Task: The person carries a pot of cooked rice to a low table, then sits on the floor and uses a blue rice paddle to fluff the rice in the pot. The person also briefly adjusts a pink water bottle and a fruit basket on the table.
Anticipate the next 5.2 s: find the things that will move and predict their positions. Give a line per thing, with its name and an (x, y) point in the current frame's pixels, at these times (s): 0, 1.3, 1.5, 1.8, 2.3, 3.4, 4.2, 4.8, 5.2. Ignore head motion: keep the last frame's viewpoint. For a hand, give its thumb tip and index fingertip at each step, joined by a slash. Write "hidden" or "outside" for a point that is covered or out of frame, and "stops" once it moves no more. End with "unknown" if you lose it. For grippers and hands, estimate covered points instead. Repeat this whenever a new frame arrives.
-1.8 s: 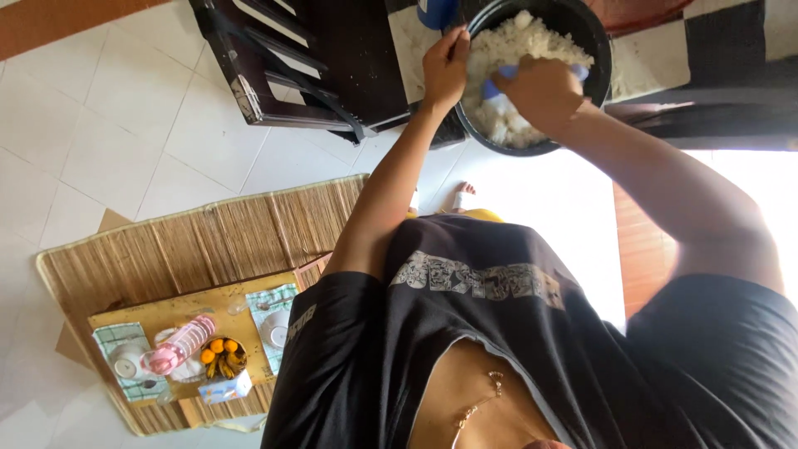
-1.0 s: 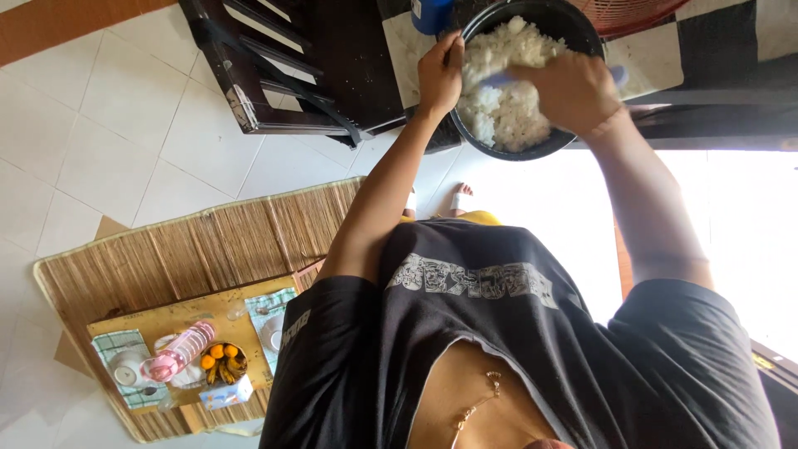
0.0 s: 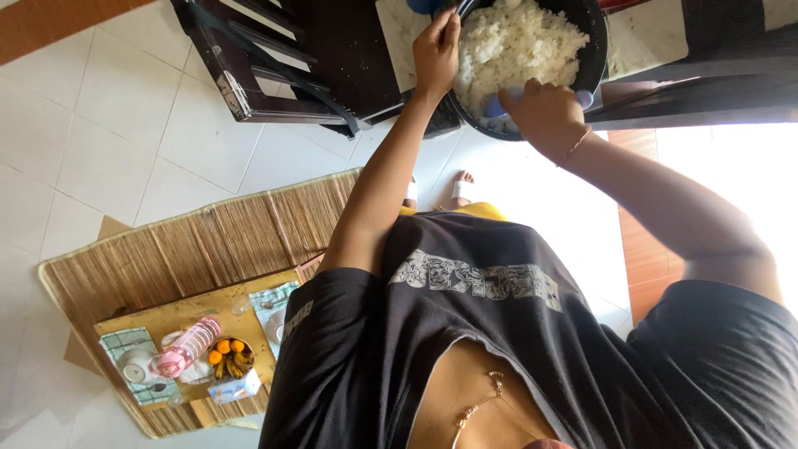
blue rice paddle: (514, 102) (544, 76) (543, 86) (525, 58) (540, 66) (565, 45) (539, 45) (501, 31) (496, 65)
left hand: (457, 18)/(460, 8) (454, 19)/(458, 8) (453, 20)/(457, 11) (453, 21)/(457, 12) (453, 15)/(457, 5) (450, 50)/(449, 36) (464, 10)/outside stops
right hand: (523, 112)/(502, 90) (554, 77)/(533, 61) (571, 86)/(535, 67) (550, 65)/(533, 32) (565, 72)/(549, 61) (578, 65)/(575, 52) (556, 61)/(546, 33) (522, 36)/(514, 6) (514, 64)/(508, 40)

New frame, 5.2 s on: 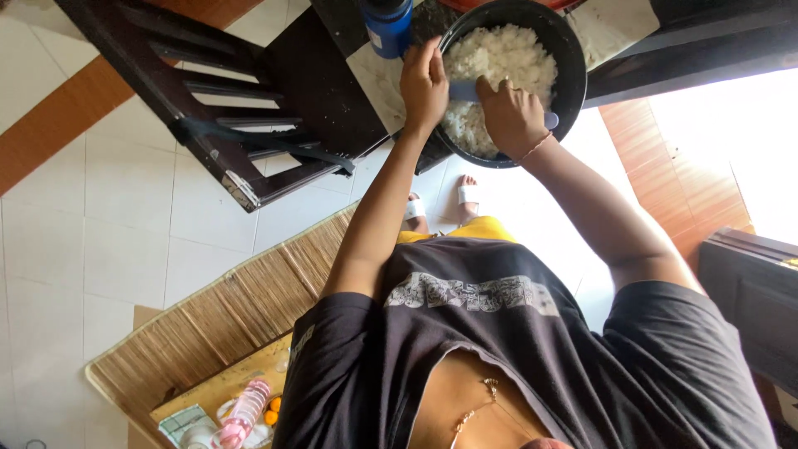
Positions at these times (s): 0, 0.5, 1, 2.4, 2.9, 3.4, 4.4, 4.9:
blue rice paddle: (479, 96) (502, 72) (538, 117) (482, 96) (539, 66) (496, 85) (493, 100) (545, 58)
right hand: (496, 92)/(484, 71) (528, 73)/(518, 57) (550, 129)/(551, 128) (494, 105)/(490, 97) (551, 65)/(554, 66) (512, 84)/(514, 75) (509, 104)/(510, 87) (552, 69)/(553, 59)

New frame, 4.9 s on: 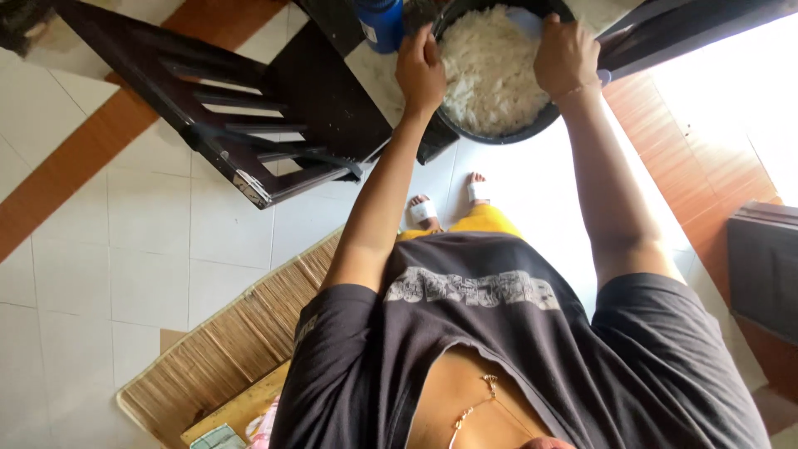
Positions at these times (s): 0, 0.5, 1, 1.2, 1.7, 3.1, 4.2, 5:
black pot of rice: (503, 67) (500, 70) (502, 69) (506, 66) (505, 60) (493, 59) (318, 391) (266, 417)
blue rice paddle: (540, 31) (540, 31) (528, 62) (520, 67) (523, 63) (522, 66) (329, 379) (267, 406)
left hand: (430, 39)/(432, 26) (429, 40)/(431, 28) (429, 37)/(432, 27) (430, 35)/(432, 25) (429, 40)/(427, 38) (438, 107)/(414, 91) (326, 425)/(320, 437) outside
right hand: (549, 40)/(548, 31) (554, 37)/(556, 30) (552, 77)/(540, 40) (538, 78)/(523, 57) (549, 78)/(538, 43) outside (310, 357)/(309, 353) (241, 386)/(247, 382)

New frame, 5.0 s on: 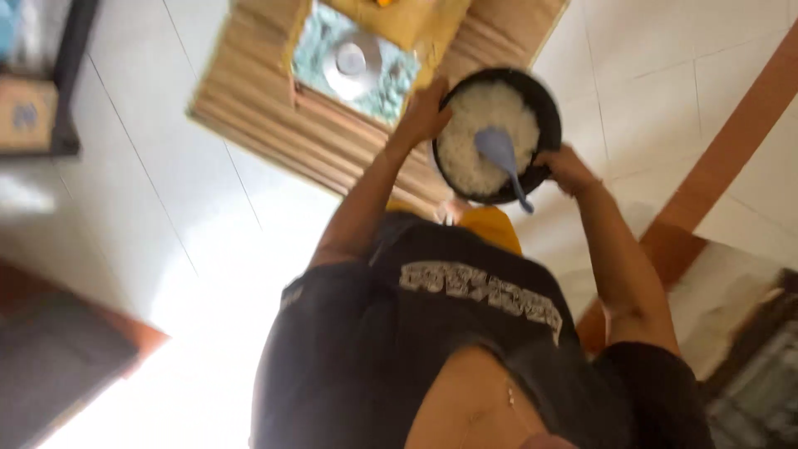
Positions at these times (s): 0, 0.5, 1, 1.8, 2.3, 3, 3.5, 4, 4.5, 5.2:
black pot of rice: (496, 136) (641, 41) outside outside outside outside outside outside outside outside
blue rice paddle: (501, 156) (648, 64) outside outside outside outside outside outside outside outside
left hand: (449, 108)/(443, 96) (580, 25)/(577, 14) outside outside outside outside outside outside outside outside
right hand: (538, 159)/(531, 153) (689, 56)/(673, 49) outside outside outside outside outside outside outside outside

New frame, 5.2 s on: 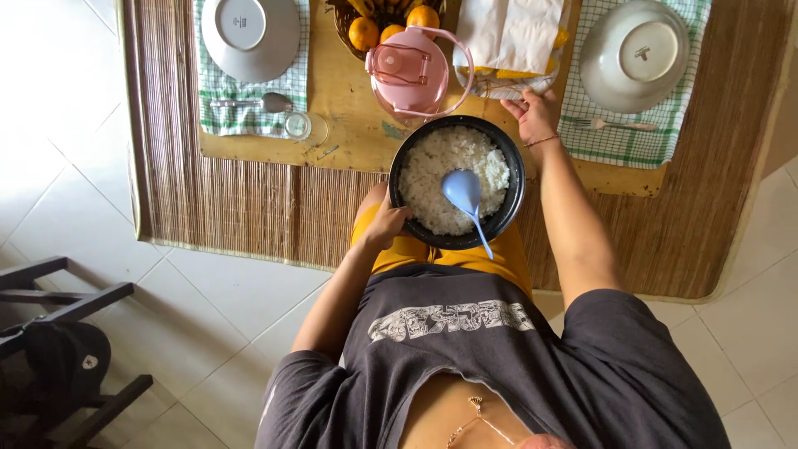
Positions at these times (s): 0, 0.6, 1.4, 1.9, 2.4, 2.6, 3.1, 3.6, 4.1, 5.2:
black pot of rice: (456, 181) (458, 178) (456, 180) (454, 183) (456, 180) (458, 178) (442, 143) (437, 128) stops
blue rice paddle: (465, 198) (468, 197) (468, 198) (468, 198) (464, 198) (467, 197) (451, 163) (444, 150) stops
pink water bottle: (408, 75) (408, 75) (403, 66) (338, 76) (332, 80) stops
plate with white napkins and yellow packet: (511, 37) (508, 42) (508, 42) (508, 42) (508, 42) (508, 42) (508, 42) (508, 42) (516, 32) (514, 22)
left hand: (411, 211)/(408, 181) (411, 208)/(401, 168) (410, 206)/(394, 169) (411, 207)/(395, 169) (410, 208)/(396, 166) (412, 206)/(401, 164) (393, 171)/(389, 130) (386, 154)/(384, 116) (365, 142)/(352, 133) (327, 148)/(330, 144)
right hand: (526, 87)/(526, 79) (508, 88)/(504, 74) (418, 93)/(403, 80) (369, 123)/(343, 82) (506, 118)/(509, 117) (511, 161)/(516, 162) (501, 129)/(499, 123) (496, 116)/(493, 111) (556, 81)/(567, 65) (552, 43)/(559, 39)

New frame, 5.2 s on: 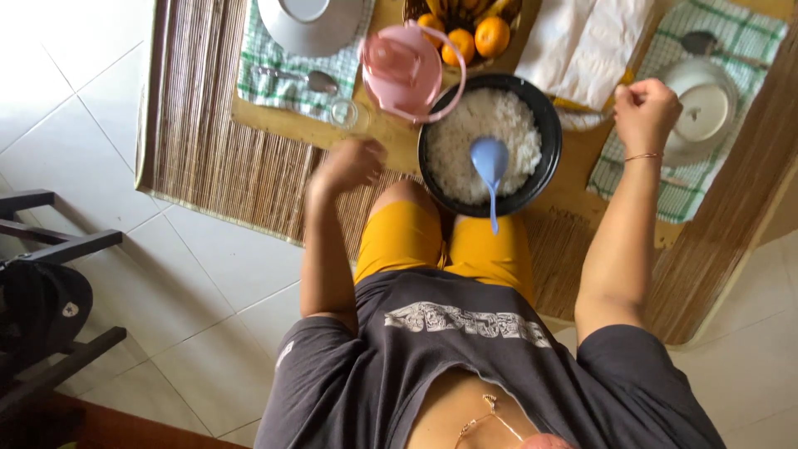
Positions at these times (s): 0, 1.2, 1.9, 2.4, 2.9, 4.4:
fruit basket with bananas and oranges: (464, 25) outside outside outside outside (443, 15)
plate with white napkins and yellow packet: (582, 56) (582, 56) (582, 56) (582, 56) (582, 56) (561, 48)
left hand: (379, 147)/(381, 142) (402, 21)/outside (388, 16)/outside (386, 15)/outside (384, 16)/outside (334, 81)/(331, 71)
right hand: (617, 89)/(625, 86) outside outside unknown

